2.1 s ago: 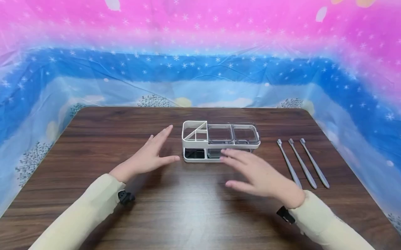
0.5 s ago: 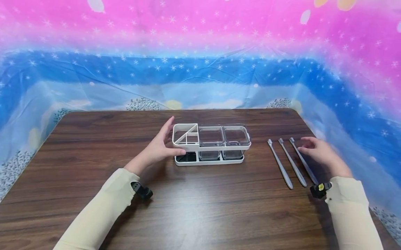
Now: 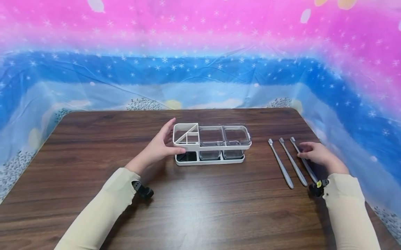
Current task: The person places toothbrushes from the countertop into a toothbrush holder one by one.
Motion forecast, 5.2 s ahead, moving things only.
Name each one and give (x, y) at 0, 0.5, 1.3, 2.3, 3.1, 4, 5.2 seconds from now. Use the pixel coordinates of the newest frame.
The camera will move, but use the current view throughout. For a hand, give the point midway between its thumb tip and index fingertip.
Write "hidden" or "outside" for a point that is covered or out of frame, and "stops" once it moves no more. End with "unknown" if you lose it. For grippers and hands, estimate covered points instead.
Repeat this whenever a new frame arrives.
gray toothbrush: (306, 162) (305, 162) (300, 132) (236, 93) (199, 106) (191, 122) (188, 129)
right hand: (290, 148) (289, 150) (285, 121) (228, 82) (194, 97) (186, 120) (184, 130)

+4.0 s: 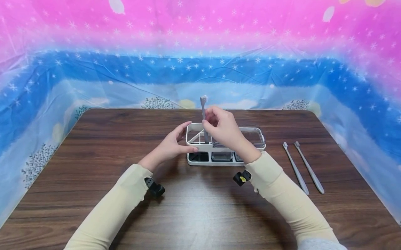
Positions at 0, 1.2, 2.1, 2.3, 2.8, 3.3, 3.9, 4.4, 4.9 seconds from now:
gray toothbrush: (205, 122) (201, 128) stops
right hand: (200, 120) (197, 130) (197, 129) (204, 122) (255, 110) (292, 121) (295, 144) (294, 152) (293, 153)

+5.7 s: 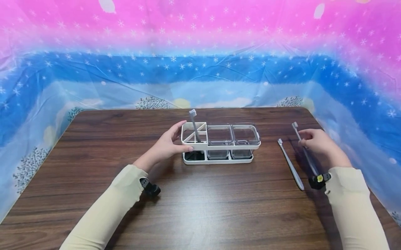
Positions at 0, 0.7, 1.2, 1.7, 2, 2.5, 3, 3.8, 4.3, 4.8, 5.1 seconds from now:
gray toothbrush: (306, 151) (275, 113) (241, 105) (222, 98) (214, 106) (208, 116) (206, 124) stops
right hand: (290, 136) (262, 101) (232, 93) (218, 89) (212, 95) (204, 110) (201, 121) (200, 126) (206, 122) (241, 110) (262, 108)

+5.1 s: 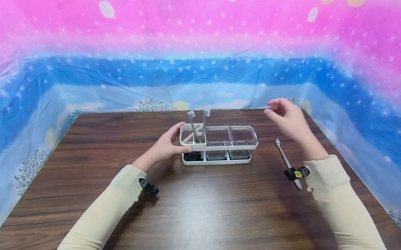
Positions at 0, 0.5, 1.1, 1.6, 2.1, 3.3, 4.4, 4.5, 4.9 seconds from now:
gray toothbrush: (289, 165) (289, 165) (289, 165) (289, 165) (289, 164) (283, 147) (248, 118) (243, 116) (231, 113)
right hand: (259, 109) (278, 122) (276, 142) (276, 151) (275, 154) (270, 137) (237, 110) (232, 108) (220, 104)

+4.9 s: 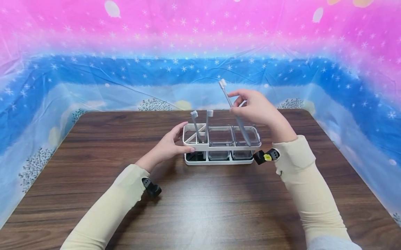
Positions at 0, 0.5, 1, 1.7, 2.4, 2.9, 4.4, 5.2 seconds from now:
gray toothbrush: (236, 113) (222, 111) (212, 109) (207, 109) (207, 113) (204, 123) (197, 138) (197, 139)
right hand: (224, 104) (210, 102) (202, 101) (200, 102) (202, 110) (199, 122) (194, 139) (194, 139)

